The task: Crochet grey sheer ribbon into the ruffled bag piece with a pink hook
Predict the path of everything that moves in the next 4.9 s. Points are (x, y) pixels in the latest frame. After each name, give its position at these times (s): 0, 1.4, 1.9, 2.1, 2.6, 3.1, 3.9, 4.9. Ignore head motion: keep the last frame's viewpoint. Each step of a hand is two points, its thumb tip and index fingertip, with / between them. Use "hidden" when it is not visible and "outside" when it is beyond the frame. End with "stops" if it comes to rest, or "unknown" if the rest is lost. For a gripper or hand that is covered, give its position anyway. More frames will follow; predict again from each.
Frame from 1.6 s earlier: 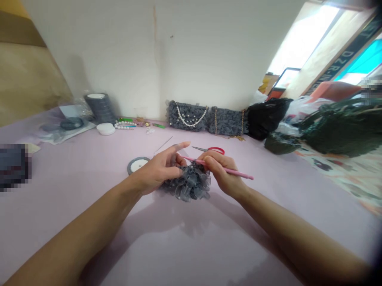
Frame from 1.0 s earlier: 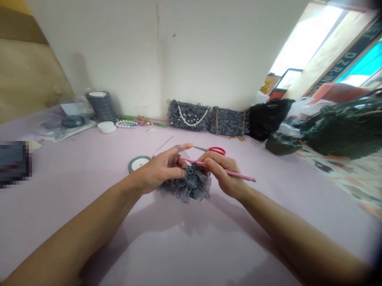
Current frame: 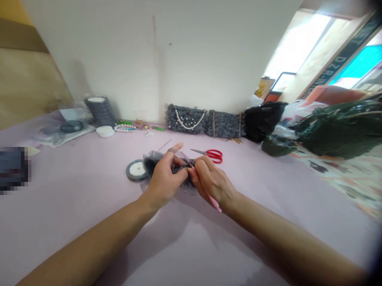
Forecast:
pink crochet hook: (207, 191) (211, 173) (206, 182) (205, 183) (206, 188) (206, 189) (210, 177) (207, 174)
grey ruffled ribbon bag piece: (176, 172) (183, 182) (185, 185) (179, 190) (167, 191) (176, 194) (168, 193) (165, 192)
left hand: (191, 169)/(184, 145) (179, 159)/(183, 148) (193, 168)/(189, 149) (190, 170)/(188, 151) (177, 171)/(184, 156) (182, 173)/(188, 156) (173, 171)/(185, 158) (168, 170)/(184, 160)
right hand: (190, 171)/(194, 178) (196, 163)/(205, 175) (193, 171)/(197, 179) (194, 175)/(197, 182) (193, 180)/(194, 186) (193, 180)/(195, 187) (193, 168)/(194, 180) (193, 165)/(198, 180)

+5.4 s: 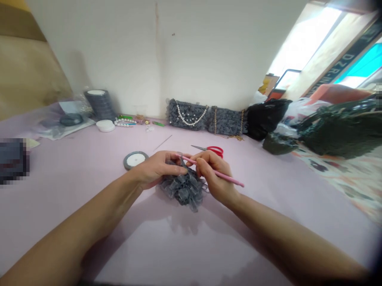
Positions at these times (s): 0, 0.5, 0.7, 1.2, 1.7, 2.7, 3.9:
pink crochet hook: (213, 171) (213, 168) (210, 168) (212, 170) (213, 167) (214, 165) (204, 184)
grey ruffled ribbon bag piece: (182, 188) (182, 178) (177, 181) (180, 179) (178, 176) (182, 178) (178, 168)
left hand: (190, 172)/(194, 164) (197, 168)/(196, 167) (196, 169)/(193, 166) (187, 168)/(190, 160) (182, 154)/(184, 134) (185, 157)/(185, 139) (189, 162)/(185, 139)
right hand: (197, 158)/(198, 170) (193, 156)/(201, 172) (194, 156)/(200, 174) (191, 158)/(198, 176) (196, 157)/(199, 173) (201, 154)/(197, 166) (189, 167)/(192, 173)

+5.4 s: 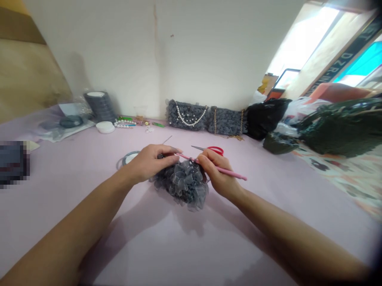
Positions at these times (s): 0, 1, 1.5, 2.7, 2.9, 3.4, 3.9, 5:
pink crochet hook: (211, 167) (206, 180) (206, 184) (210, 180) (211, 182) (209, 170) (215, 164) (217, 168)
grey ruffled ribbon bag piece: (183, 182) (178, 189) (170, 186) (167, 190) (165, 191) (187, 187) (185, 177) (187, 188)
left hand: (183, 160)/(185, 156) (190, 167)/(190, 147) (177, 165)/(185, 153) (175, 170)/(186, 158) (172, 169)/(184, 158) (191, 169)/(193, 163) (185, 160)/(186, 159) (193, 171)/(191, 143)
right hand: (197, 156)/(204, 170) (194, 174)/(196, 179) (193, 175)/(194, 182) (193, 171)/(189, 177) (194, 174)/(191, 179) (194, 161)/(196, 169) (198, 152)/(204, 171) (201, 158)/(202, 172)

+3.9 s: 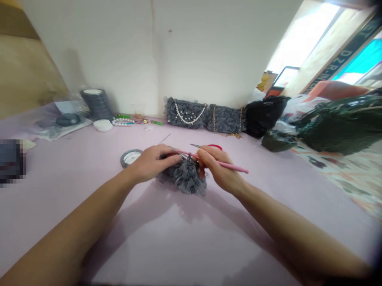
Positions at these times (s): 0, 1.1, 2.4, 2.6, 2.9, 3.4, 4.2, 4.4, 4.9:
pink crochet hook: (214, 161) (215, 166) (207, 182) (210, 174) (217, 171) (210, 166) (208, 176) stops
grey ruffled ribbon bag piece: (183, 175) (186, 186) (180, 176) (182, 183) (176, 183) (181, 182) (185, 191) (180, 193) (171, 191)
left hand: (184, 158)/(185, 157) (192, 169)/(189, 140) (191, 163)/(186, 145) (188, 166)/(188, 149) (179, 164)/(184, 148) (186, 159)/(188, 155) (194, 165)/(192, 148) (192, 166)/(191, 147) (182, 163)/(186, 148)
right hand: (197, 150)/(202, 169) (200, 156)/(201, 170) (192, 166)/(193, 171) (195, 167)/(195, 172) (200, 161)/(190, 167) (194, 156)/(202, 169) (196, 167)/(199, 173) (195, 170)/(198, 176) (193, 170)/(194, 176)

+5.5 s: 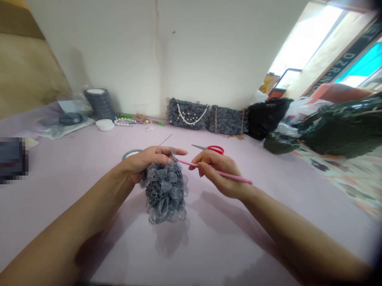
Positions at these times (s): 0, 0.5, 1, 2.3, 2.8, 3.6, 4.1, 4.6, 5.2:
pink crochet hook: (215, 172) (210, 184) (212, 172) (219, 167) (218, 165) (219, 174) (208, 188) (211, 176) (220, 172)
grey ruffled ribbon bag piece: (165, 191) (164, 192) (185, 195) (189, 181) (188, 181) (177, 162) (174, 159) (179, 181) (177, 187)
left hand: (175, 165)/(186, 154) (174, 166)/(185, 156) (193, 172)/(196, 164) (190, 161)/(189, 140) (184, 170)/(189, 143) (178, 161)/(180, 158) (186, 163)/(186, 140) (184, 167)/(189, 151) (181, 169)/(191, 157)
right hand: (199, 165)/(196, 173) (196, 176)/(198, 184) (197, 160)/(198, 171) (205, 157)/(204, 171) (203, 156)/(200, 170) (202, 161)/(196, 167) (191, 167)/(197, 175) (198, 169)/(197, 175) (200, 163)/(192, 171)

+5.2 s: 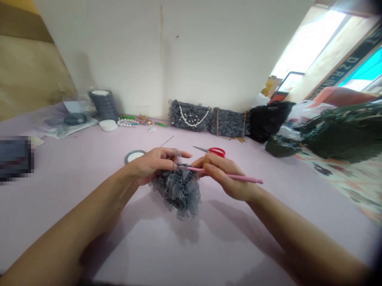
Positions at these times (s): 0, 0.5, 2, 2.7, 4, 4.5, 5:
pink crochet hook: (221, 174) (213, 170) (205, 186) (208, 176) (212, 171) (216, 169) (221, 169)
grey ruffled ribbon bag piece: (178, 188) (185, 183) (167, 190) (184, 194) (188, 185) (186, 179) (185, 177)
left hand: (183, 171)/(192, 158) (182, 156)/(186, 148) (179, 169)/(186, 157) (193, 175)/(193, 170) (191, 165)/(191, 147) (187, 174)/(188, 144) (184, 164)/(186, 143)
right hand: (201, 165)/(194, 173) (198, 160)/(206, 172) (193, 178)/(193, 183) (194, 164)/(197, 174) (198, 161)/(206, 175) (199, 160)/(199, 172) (204, 160)/(200, 175)

